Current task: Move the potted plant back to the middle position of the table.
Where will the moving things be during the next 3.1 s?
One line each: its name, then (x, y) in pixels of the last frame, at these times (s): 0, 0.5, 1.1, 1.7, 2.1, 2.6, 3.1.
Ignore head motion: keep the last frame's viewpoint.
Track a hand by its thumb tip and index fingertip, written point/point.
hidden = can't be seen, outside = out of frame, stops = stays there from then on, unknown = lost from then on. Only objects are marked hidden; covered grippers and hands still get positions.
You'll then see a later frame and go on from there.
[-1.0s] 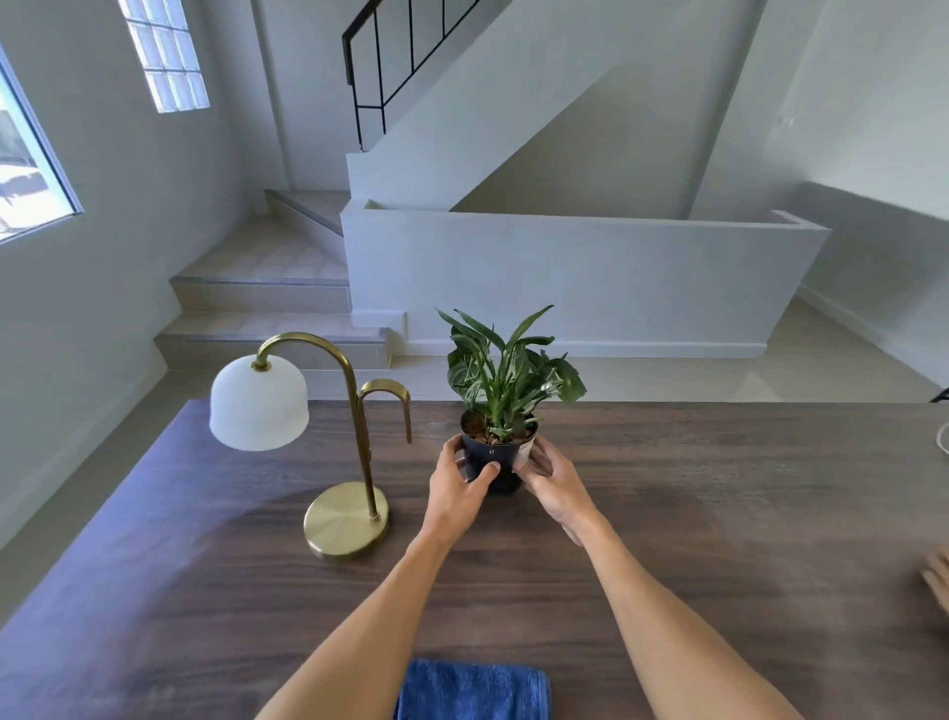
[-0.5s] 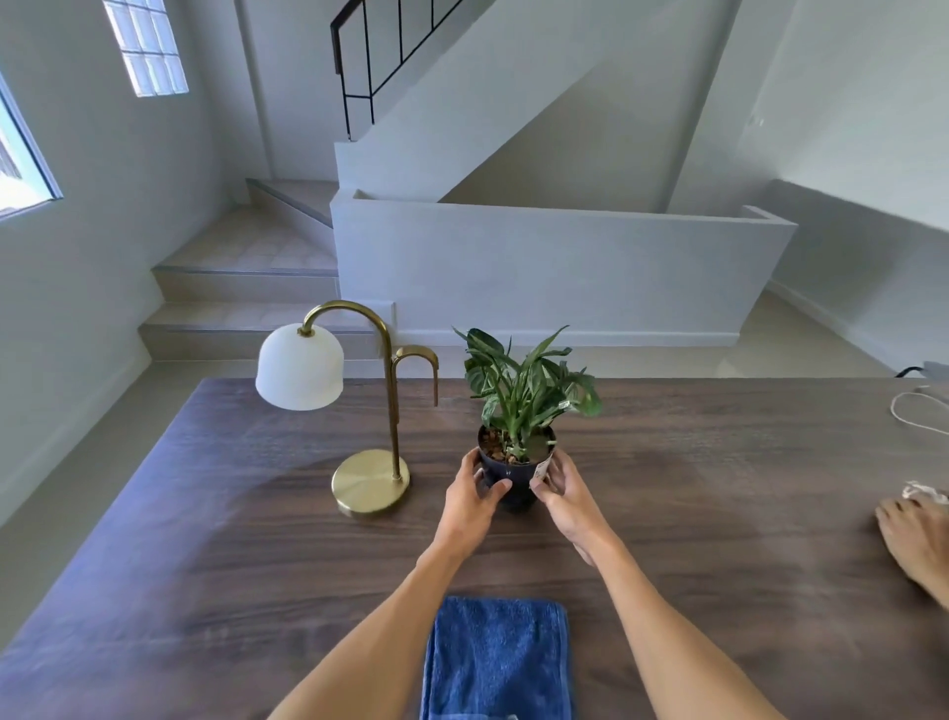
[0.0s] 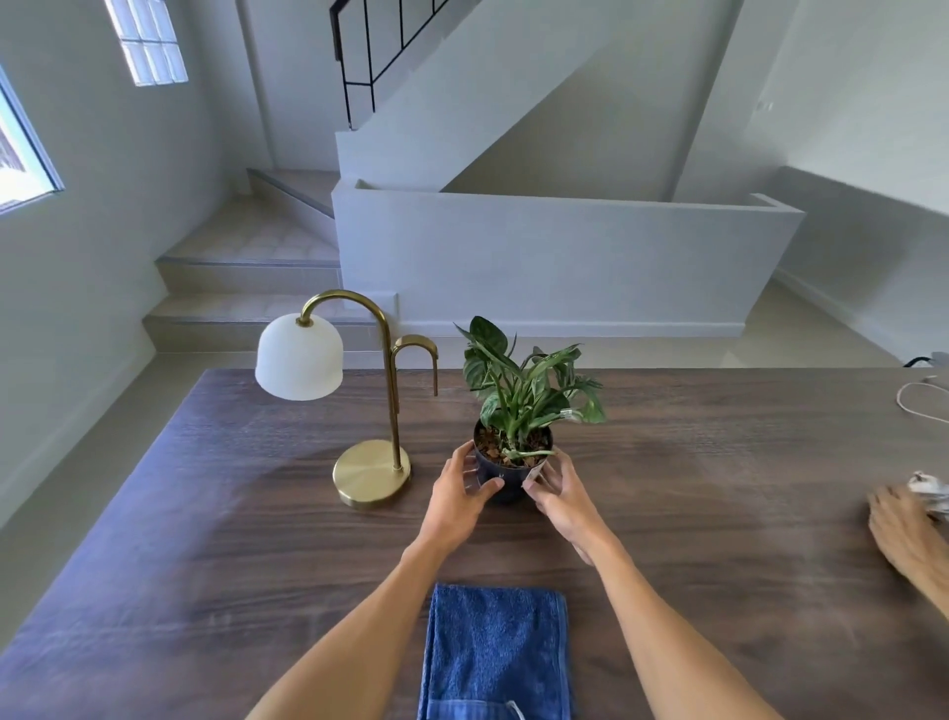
folded blue towel: (495, 661) (495, 661) (491, 626) (339, 597) (150, 697) (157, 685) (154, 685)
left hand: (501, 482)/(476, 443) (486, 553)/(476, 550) (443, 608)/(440, 602) (205, 630)/(204, 628) outside outside/(2, 658) (7, 657)/(18, 628)
right hand: (527, 489)/(542, 449) (522, 531)/(524, 515) (513, 622)/(520, 609) (329, 625)/(321, 606) outside/(89, 712) (120, 655)/(133, 635) (130, 638)/(140, 623)

